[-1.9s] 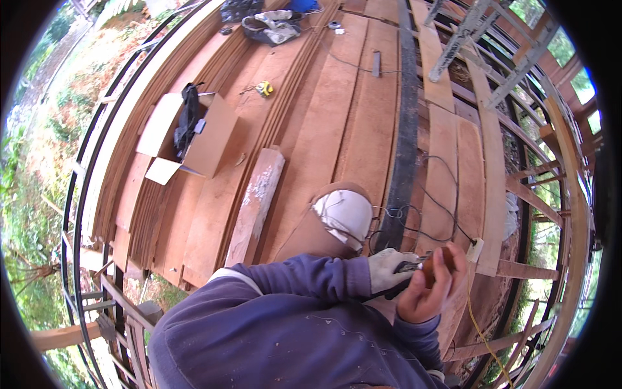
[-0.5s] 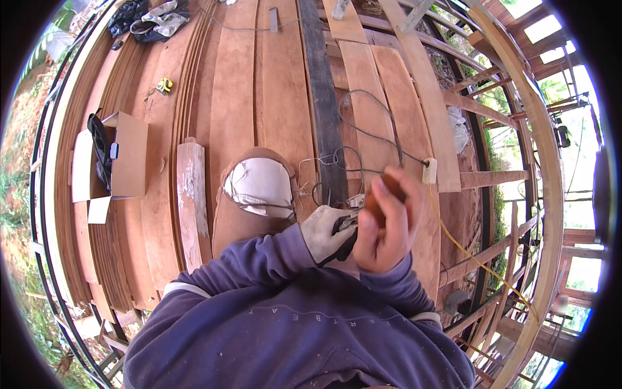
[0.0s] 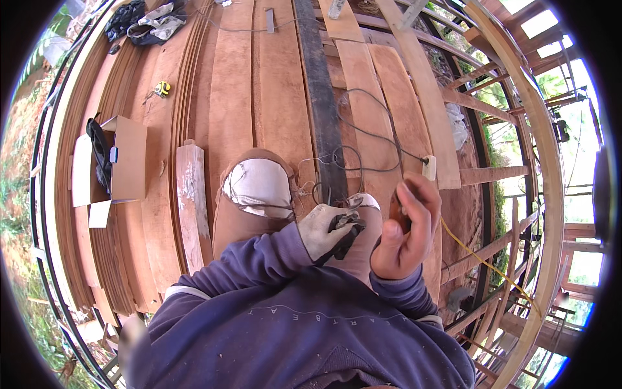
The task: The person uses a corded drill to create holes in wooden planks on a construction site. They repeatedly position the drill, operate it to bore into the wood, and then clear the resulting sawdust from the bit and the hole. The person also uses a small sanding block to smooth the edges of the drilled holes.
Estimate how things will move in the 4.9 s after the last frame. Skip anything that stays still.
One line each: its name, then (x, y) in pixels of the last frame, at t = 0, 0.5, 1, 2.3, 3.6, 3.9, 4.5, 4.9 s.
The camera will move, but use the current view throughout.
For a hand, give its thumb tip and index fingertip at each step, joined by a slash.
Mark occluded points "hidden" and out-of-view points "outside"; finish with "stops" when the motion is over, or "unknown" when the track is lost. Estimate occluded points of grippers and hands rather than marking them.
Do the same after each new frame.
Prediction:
teal and black corded drill: (339, 242) (331, 249) (341, 239) (332, 222) (333, 224) (333, 221) (332, 221) (342, 232)
orange abrasive disc with blue label: (399, 209) (372, 218) (384, 208) (390, 200) (386, 207) (402, 218) (407, 223) (389, 187)
left hand: (348, 235)/(354, 219) (346, 235)/(353, 227) (356, 238)/(361, 224) (357, 230)/(359, 201) (362, 236)/(363, 227) (352, 228)/(357, 221) (349, 225)/(356, 212) (355, 219)/(358, 209)
right hand: (379, 219)/(396, 185) (346, 228)/(375, 187) (357, 218)/(394, 179) (372, 202)/(405, 161) (366, 198)/(395, 177) (385, 210)/(407, 192) (394, 217)/(412, 199) (386, 193)/(394, 157)

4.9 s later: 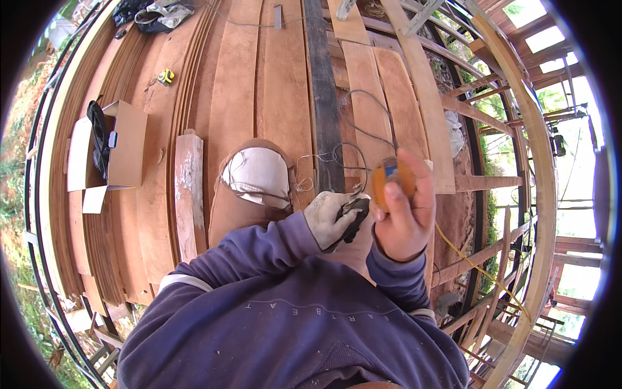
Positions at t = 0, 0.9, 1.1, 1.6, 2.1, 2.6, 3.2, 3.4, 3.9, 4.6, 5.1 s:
teal and black corded drill: (342, 226) (340, 243) (338, 246) (339, 245) (340, 232) (347, 229) (351, 237) stops
orange abrasive disc with blue label: (393, 183) (425, 200) (426, 198) (413, 211) (402, 196) (407, 192) (415, 209) (414, 212) (405, 219) (403, 222) (417, 206)
left hand: (356, 214)/(359, 205) (373, 218)/(374, 218) (374, 228)/(373, 234) (376, 228)/(384, 227) (386, 212)/(377, 222) (374, 201)/(375, 219) (369, 220)/(378, 230) (368, 220)/(380, 220) (375, 219)/(377, 232) (374, 225)/(379, 231) (370, 222)/(379, 225)
right hand: (390, 188)/(399, 154) (406, 216)/(435, 162) (410, 218)/(426, 170) (377, 225)/(419, 176) (388, 183)/(407, 154) (391, 200)/(413, 160) (386, 222)/(414, 183) (387, 225)/(413, 187) (388, 217)/(411, 184) (393, 216)/(419, 179) (389, 220)/(421, 174)

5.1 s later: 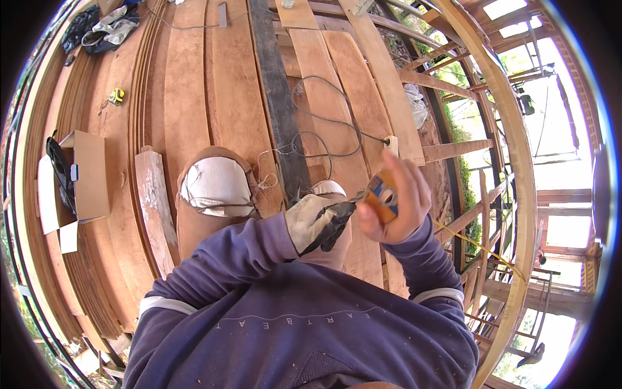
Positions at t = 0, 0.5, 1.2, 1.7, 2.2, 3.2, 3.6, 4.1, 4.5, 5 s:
orange abrasive disc with blue label: (383, 195) (375, 204) (372, 208) (381, 196) (370, 219) (373, 214) (385, 199) (392, 207) (377, 210) (391, 184)
left hand: (337, 217)/(348, 217) (337, 218)/(342, 220) (328, 226)/(338, 217) (328, 222)/(337, 218) (333, 219)/(344, 217) (335, 225)/(345, 215) (333, 220)/(342, 216) (333, 214)/(337, 220) (336, 223)/(346, 221) (328, 198)/(329, 220)
right hand: (355, 215)/(383, 161) (350, 217)/(376, 163) (351, 218)/(370, 175) (362, 201)/(380, 157) (358, 218)/(373, 175) (357, 216)/(374, 171) (368, 203)/(384, 157) (369, 214)/(389, 169) (358, 214)/(375, 175) (403, 191)/(385, 162)

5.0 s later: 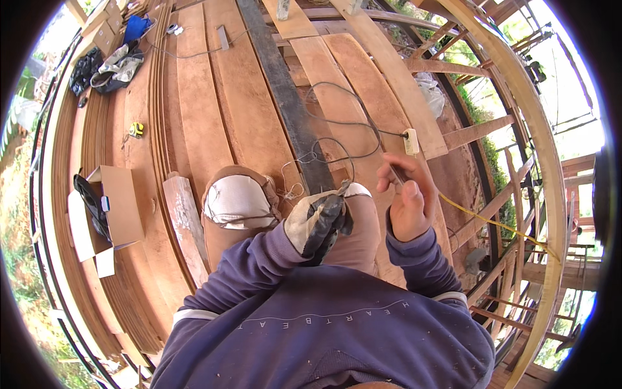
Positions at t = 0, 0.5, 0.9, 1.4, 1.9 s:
teal and black corded drill: (326, 236) (323, 245) (324, 242) (321, 227) (310, 213)
orange abrasive disc with blue label: (397, 178) (378, 191) (375, 193) hidden hidden
left hand: (337, 200)/(344, 221) (326, 213)/(332, 239) (326, 208)/(334, 233) (319, 169)/(325, 194) (300, 159)/(311, 176)
right hand: (407, 183)/(388, 156) (378, 202)/(364, 173) (356, 199)/(365, 169) (395, 200)/(398, 209) (372, 210)/(381, 203)

